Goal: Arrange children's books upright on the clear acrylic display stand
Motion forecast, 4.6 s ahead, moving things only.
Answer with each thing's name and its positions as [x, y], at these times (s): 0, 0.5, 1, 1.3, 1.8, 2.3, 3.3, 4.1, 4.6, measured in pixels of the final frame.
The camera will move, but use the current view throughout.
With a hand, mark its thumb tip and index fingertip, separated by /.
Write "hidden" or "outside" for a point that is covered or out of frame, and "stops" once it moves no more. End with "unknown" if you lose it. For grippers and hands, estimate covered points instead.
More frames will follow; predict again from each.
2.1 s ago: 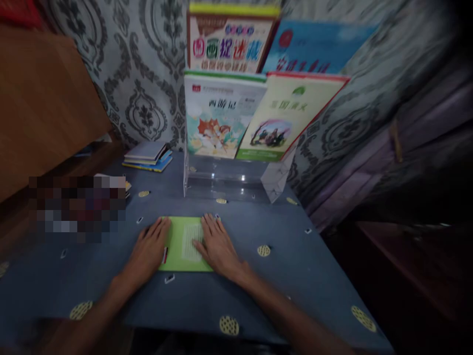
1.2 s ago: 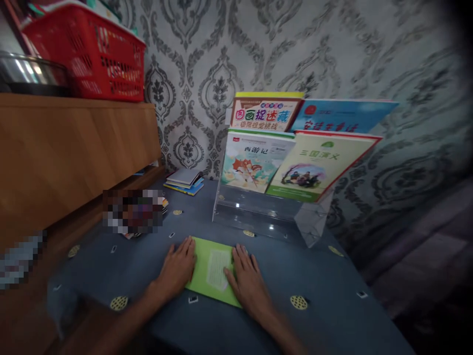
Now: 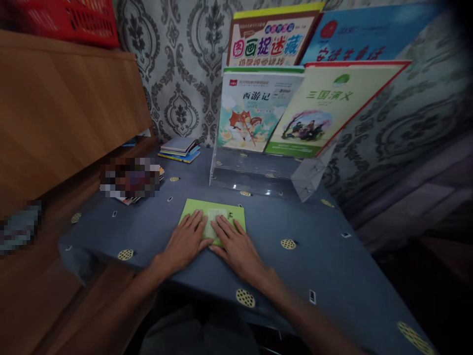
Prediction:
light green book with boy playing guitar: [211, 223] [211, 225] [211, 219] [222, 208] [207, 200] [216, 226] stops
left hand: [209, 237]/[207, 218] [212, 246]/[212, 224] [212, 236]/[206, 233] [204, 206]/[198, 215] [189, 182]/[189, 197] [195, 207]/[199, 202] [196, 209]/[202, 203] [209, 265]/[221, 238] [207, 259]/[226, 250]
right hand: [209, 245]/[208, 222] [216, 252]/[212, 228] [230, 239]/[223, 228] [239, 217]/[236, 212] [229, 198]/[222, 197] [230, 208]/[231, 211] [217, 208]/[223, 197] [222, 206]/[224, 197] [214, 210]/[214, 199]

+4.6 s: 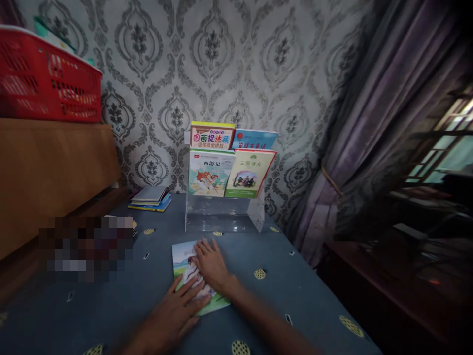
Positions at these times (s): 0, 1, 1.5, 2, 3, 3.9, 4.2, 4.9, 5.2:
light green book with boy playing guitar: [197, 274] [196, 277] [197, 277] [197, 276] [197, 250] [208, 211] [209, 197] [210, 172] [209, 166]
left hand: [196, 318]/[213, 299] [184, 260]/[187, 246] [180, 250]/[177, 238] unknown
right hand: [194, 257]/[193, 245] [206, 286]/[200, 264] [212, 283]/[202, 263] [209, 275]/[207, 256] [213, 243]/[209, 244] [222, 205]/[221, 210] [223, 192]/[222, 194] [223, 169]/[224, 170] [225, 165]/[224, 163]

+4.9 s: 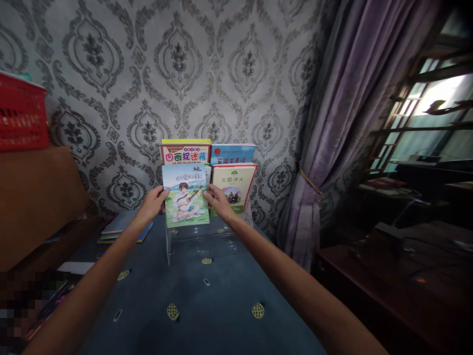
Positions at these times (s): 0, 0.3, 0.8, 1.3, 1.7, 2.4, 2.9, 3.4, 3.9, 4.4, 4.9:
light green book with boy playing guitar: [186, 196] [185, 188] [186, 194] [186, 200] [186, 199] [186, 186] [184, 193] [185, 197] stops
left hand: [174, 190]/[169, 195] [169, 182]/[167, 187] [170, 188]/[168, 193] [171, 196]/[169, 201] [169, 198]/[168, 203] [168, 179]/[165, 184] [169, 187]/[167, 192] [169, 191]/[167, 194] [169, 191]/[167, 193] [169, 193]/[164, 192] [170, 194]/[164, 192]
right hand: [200, 192]/[202, 192] [202, 185]/[201, 183] [202, 192]/[200, 190] [201, 200]/[202, 199] [200, 200]/[199, 201] [203, 183]/[201, 181] [202, 192]/[200, 192] [202, 198]/[198, 199] [202, 202]/[199, 200] [198, 206]/[201, 192] [200, 207]/[201, 193]

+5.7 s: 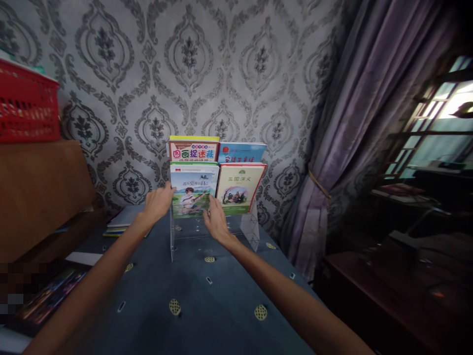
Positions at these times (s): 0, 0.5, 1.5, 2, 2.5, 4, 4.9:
black book with colorful pictures: hidden hidden [53, 287] [53, 296] hidden [189, 326] [188, 323]
left hand: [174, 190]/[169, 189] [174, 190]/[169, 191] [104, 274]/[83, 265] [91, 297]/[78, 281] unknown
right hand: [206, 210]/[206, 193] [206, 210]/[206, 193] [187, 281]/[179, 275] [187, 282]/[179, 280] [182, 286]/[174, 285] [168, 327]/[163, 300] [200, 315]/[198, 291]

